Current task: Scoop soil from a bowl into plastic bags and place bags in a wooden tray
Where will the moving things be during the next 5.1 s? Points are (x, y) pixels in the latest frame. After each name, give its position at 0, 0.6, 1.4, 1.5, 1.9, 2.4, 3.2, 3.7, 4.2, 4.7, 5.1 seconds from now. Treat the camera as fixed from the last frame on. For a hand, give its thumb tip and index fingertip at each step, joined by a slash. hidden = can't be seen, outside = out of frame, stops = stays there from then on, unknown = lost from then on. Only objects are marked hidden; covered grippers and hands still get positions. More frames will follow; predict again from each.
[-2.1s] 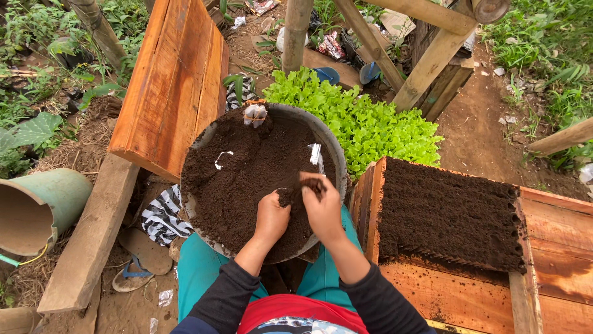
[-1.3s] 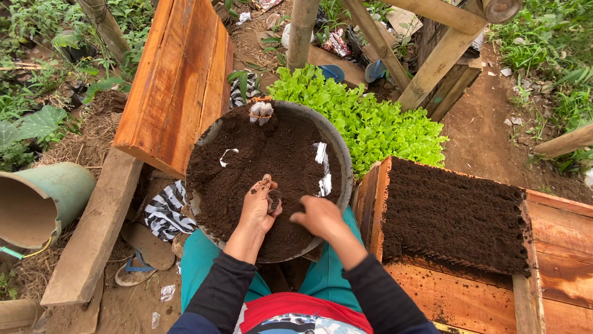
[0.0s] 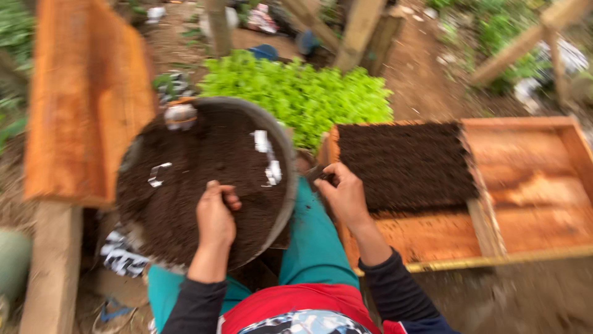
small clear plastic bag: (318, 176) (359, 212) hidden hidden hidden hidden hidden hidden hidden hidden hidden
small clear plastic bag: hidden hidden (268, 167) (264, 177) (256, 194) (247, 202) (194, 206) (220, 205) (222, 204) (221, 213) (206, 209)
left hand: (211, 183)/(228, 190) (224, 192)/(228, 199) (205, 201)/(213, 206) (203, 200)/(213, 205) (253, 202)/(254, 199) (237, 198)/(246, 198) (177, 203)/(181, 196) (220, 208)/(227, 203) (226, 201)/(237, 204) (203, 190)/(222, 197) (188, 188)/(202, 190)
right hand: (315, 184)/(321, 173) (364, 209)/(366, 210) (269, 183)/(270, 183) (269, 184)/(270, 181) (267, 189)/(268, 190) (246, 212)/(247, 196) (211, 211)/(203, 204) (214, 164)/(218, 153) (234, 189)/(226, 182) (229, 219)/(222, 203) (224, 222)/(219, 207)

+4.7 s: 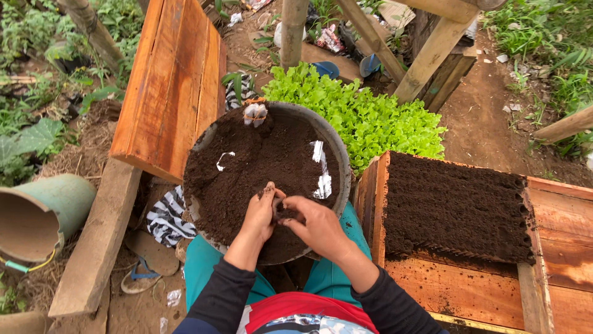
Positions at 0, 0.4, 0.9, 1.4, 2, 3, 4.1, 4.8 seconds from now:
small clear plastic bag: (280, 210) (266, 202) (281, 196) (348, 193) (413, 252) hidden hidden hidden
small clear plastic bag: hidden hidden hidden hidden hidden hidden (287, 207) (262, 196)
left hand: (268, 185)/(281, 196) (256, 179)/(266, 184) (249, 184)/(271, 189) (268, 180)/(281, 190) (280, 190)/(284, 199) (259, 193)/(268, 200) (282, 209)/(289, 206) (243, 188)/(251, 183)
right hand: (289, 217)/(286, 201) (276, 219)/(275, 204) (282, 175)/(290, 165) (348, 201)/(353, 191) (419, 252)/(420, 249) (303, 226)/(305, 222) (295, 220)/(294, 198) (264, 214)/(263, 203)

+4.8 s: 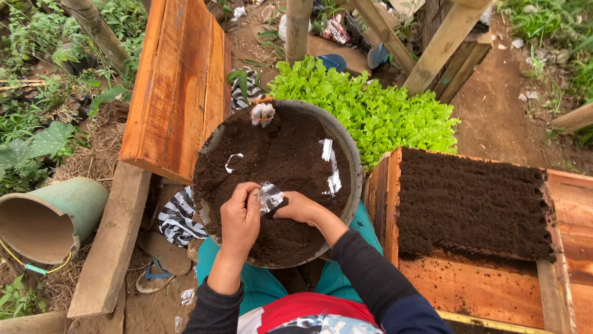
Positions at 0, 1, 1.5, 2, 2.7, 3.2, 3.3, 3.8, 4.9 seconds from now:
small clear plastic bag: (270, 198) (291, 203) (299, 212) (283, 204) (285, 202) (271, 204) (269, 204) (276, 204) (446, 232)
left hand: (249, 190)/(258, 184) (293, 208)/(297, 196) (289, 208)/(301, 199) (277, 199)/(285, 194) (277, 198)/(285, 189) (261, 177)/(270, 190) (258, 178)/(267, 184) (251, 188)/(271, 194) (276, 188)/(284, 194)
right hand: (272, 213)/(271, 201) (305, 184)/(305, 173) (303, 220)/(300, 208) (289, 215)/(288, 201) (298, 214)/(293, 212) (281, 192)/(283, 184) (270, 215)/(272, 198) (285, 166)/(292, 157) (442, 232)/(449, 228)

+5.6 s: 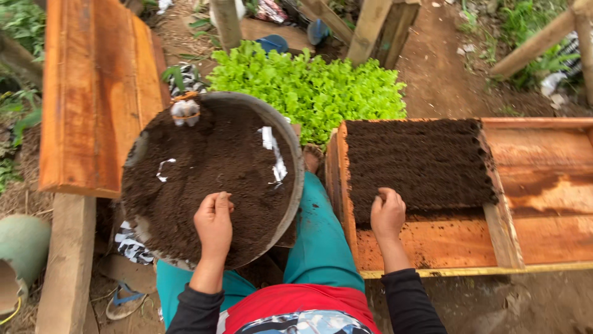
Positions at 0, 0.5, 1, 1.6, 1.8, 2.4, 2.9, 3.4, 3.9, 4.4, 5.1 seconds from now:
small clear plastic bag: hidden hidden (238, 190) (236, 188) (244, 197) (229, 206) (184, 202) (210, 213) (228, 207) (229, 206) (216, 205)
left hand: (222, 194)/(229, 197) (181, 207)/(197, 208) (223, 199)/(222, 192) (229, 196)/(225, 196) (240, 205)/(239, 203) (218, 198)/(227, 202) (172, 205)/(173, 189) (201, 204)/(204, 193) (230, 205)/(238, 200) (224, 201)/(236, 201) (210, 202)/(218, 194)
right hand: (374, 202)/(376, 196) (235, 216)/(237, 196) (247, 196)/(239, 167) (250, 185)/(251, 182) (251, 187)/(252, 186) (232, 217)/(228, 195) (219, 246)/(208, 229) (225, 182)/(225, 173) (234, 177)/(233, 162) (250, 218)/(241, 212) (228, 189)/(232, 177)

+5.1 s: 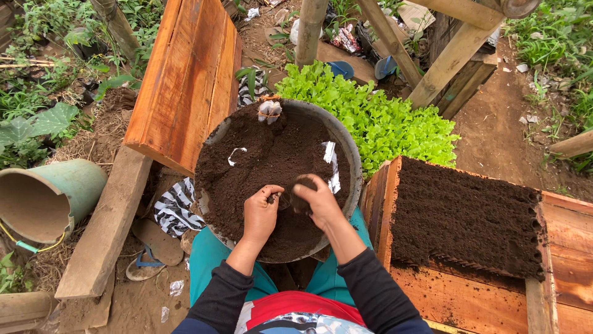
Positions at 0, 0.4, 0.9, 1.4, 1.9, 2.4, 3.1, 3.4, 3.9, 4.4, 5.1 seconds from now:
small clear plastic bag: (279, 200) (283, 201) (272, 204) (271, 202) (279, 203) (402, 209) (430, 259) hidden hidden hidden hidden
small clear plastic bag: hidden hidden hidden hidden hidden hidden hidden hidden (325, 193) (310, 200) (301, 211)
left hand: (275, 196)/(284, 191) (284, 195)/(294, 193) (266, 183)/(275, 193) (256, 179)/(272, 190) (254, 178)/(277, 181) (285, 179)/(297, 189) (288, 191)/(291, 197) (285, 194)/(286, 197) (266, 196)/(269, 199) (306, 208)/(307, 207) (299, 209)/(297, 198)
right hand: (292, 189)/(296, 180) (303, 201)/(292, 197) (287, 205)/(288, 188) (286, 185)/(290, 172) (286, 181)/(295, 171) (398, 214)/(408, 205) (429, 256)/(433, 255) (390, 214)/(392, 212) (331, 196)/(331, 196) (323, 201)/(324, 202) (307, 212)/(306, 208)

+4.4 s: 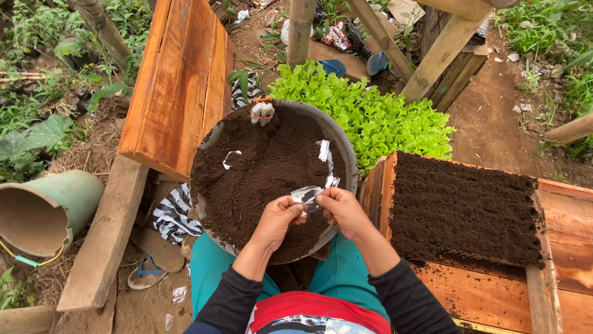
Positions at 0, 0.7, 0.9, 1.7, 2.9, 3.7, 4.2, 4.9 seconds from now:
small clear plastic bag: (307, 197) (298, 209) (283, 199) (281, 200) (282, 208) (278, 205) (284, 197) (453, 260)
left hand: (303, 205)/(304, 204) (297, 206)/(293, 195) (276, 197)/(282, 187) (279, 202)/(284, 200) (272, 183)/(288, 195) (251, 191)/(274, 194) (254, 188)/(276, 189) (282, 188)/(286, 195)
right hand: (320, 197)/(320, 198) (304, 209)/(303, 205) (297, 194)/(298, 191) (294, 165)/(291, 160) (292, 217)/(291, 201) (282, 170)/(290, 160) (282, 205)/(289, 191) (452, 259)/(456, 261)

